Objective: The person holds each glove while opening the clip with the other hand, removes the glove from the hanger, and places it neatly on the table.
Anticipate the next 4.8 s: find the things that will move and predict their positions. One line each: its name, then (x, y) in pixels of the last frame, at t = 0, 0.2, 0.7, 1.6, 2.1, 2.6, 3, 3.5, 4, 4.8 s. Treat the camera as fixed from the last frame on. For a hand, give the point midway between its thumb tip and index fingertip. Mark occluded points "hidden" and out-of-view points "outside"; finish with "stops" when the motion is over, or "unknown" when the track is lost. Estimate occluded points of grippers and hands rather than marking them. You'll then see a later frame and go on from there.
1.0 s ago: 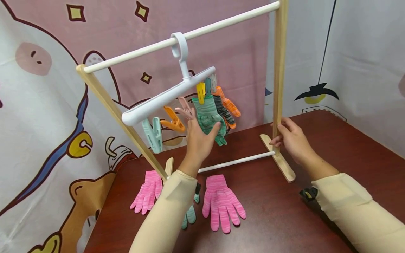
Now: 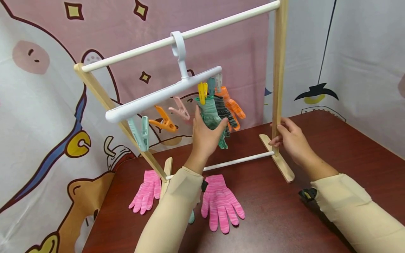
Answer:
green knit glove: (211, 118) (213, 119) (215, 122) (220, 122) (220, 126) (219, 129) (219, 130) (219, 130) (220, 130) (222, 132)
white hanger with colored clips: (175, 89) (176, 88) (177, 85) (183, 82) stops
left hand: (216, 111) (217, 111) (218, 116) (228, 122) (226, 129) (225, 133) (225, 132) (225, 132) (227, 134) (230, 136)
right hand: (280, 122) (281, 122) (281, 122) (282, 121) (281, 121) (280, 122) (281, 121) (300, 112) (253, 107) (218, 100)

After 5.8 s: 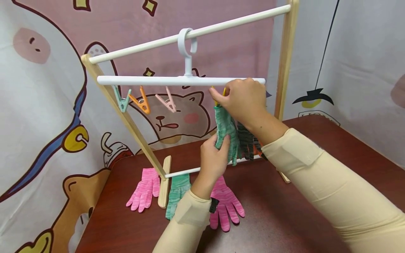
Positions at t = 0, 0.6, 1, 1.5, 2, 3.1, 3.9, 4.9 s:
green knit glove: (227, 131) (227, 131) (228, 131) (231, 135) (231, 138) (230, 136) (230, 136) (241, 146)
left hand: (235, 136) (235, 136) (235, 137) (238, 141) (238, 142) (236, 141) (236, 140) (246, 150)
right hand: (223, 95) (223, 97) (225, 95) (225, 95) (223, 94) (295, 96) (280, 114) (282, 118)

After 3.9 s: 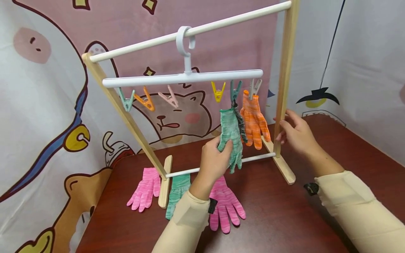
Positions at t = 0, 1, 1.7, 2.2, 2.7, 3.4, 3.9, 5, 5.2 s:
green knit glove: (231, 137) (243, 147) (252, 158) (259, 169) (265, 177) (267, 185) (267, 186) (272, 198) (272, 198)
left hand: (237, 141) (248, 151) (257, 160) (263, 172) (269, 180) (267, 182) (266, 180) (260, 185) (260, 184)

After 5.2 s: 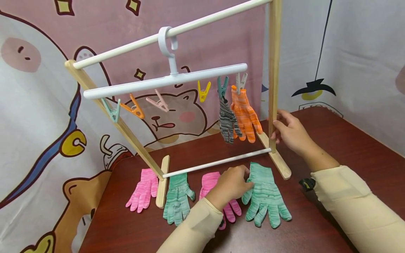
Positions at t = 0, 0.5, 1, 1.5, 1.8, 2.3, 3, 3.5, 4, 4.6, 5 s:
left hand: (256, 180) (257, 182) (256, 178) (254, 163) (249, 149) (237, 127) (232, 114) (233, 108) (227, 92) (229, 85) (234, 87)

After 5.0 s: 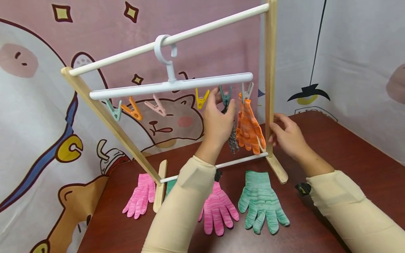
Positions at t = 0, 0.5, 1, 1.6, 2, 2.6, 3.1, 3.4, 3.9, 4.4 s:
gray and black striped glove: (233, 135) (233, 135) (233, 135) (233, 135) (236, 135) (232, 138) (239, 146) stops
left hand: (231, 92) (236, 96) (239, 95) (242, 94) (241, 99) (239, 100) (242, 99) (242, 98) (229, 115) (210, 137)
right hand: (275, 117) (275, 113) (244, 141) (235, 138) (241, 136) (245, 139) (249, 139) stops

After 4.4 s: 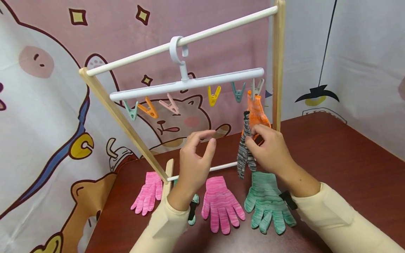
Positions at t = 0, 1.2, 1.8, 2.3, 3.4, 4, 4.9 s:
gray and black striped glove: (245, 147) (240, 152) (239, 153) (241, 153) (296, 159) (311, 159) (310, 159)
left hand: (219, 136) (146, 147) (156, 150) stops
right hand: (256, 140) (250, 145) (249, 146) (255, 144) (303, 141) (315, 138) (313, 139)

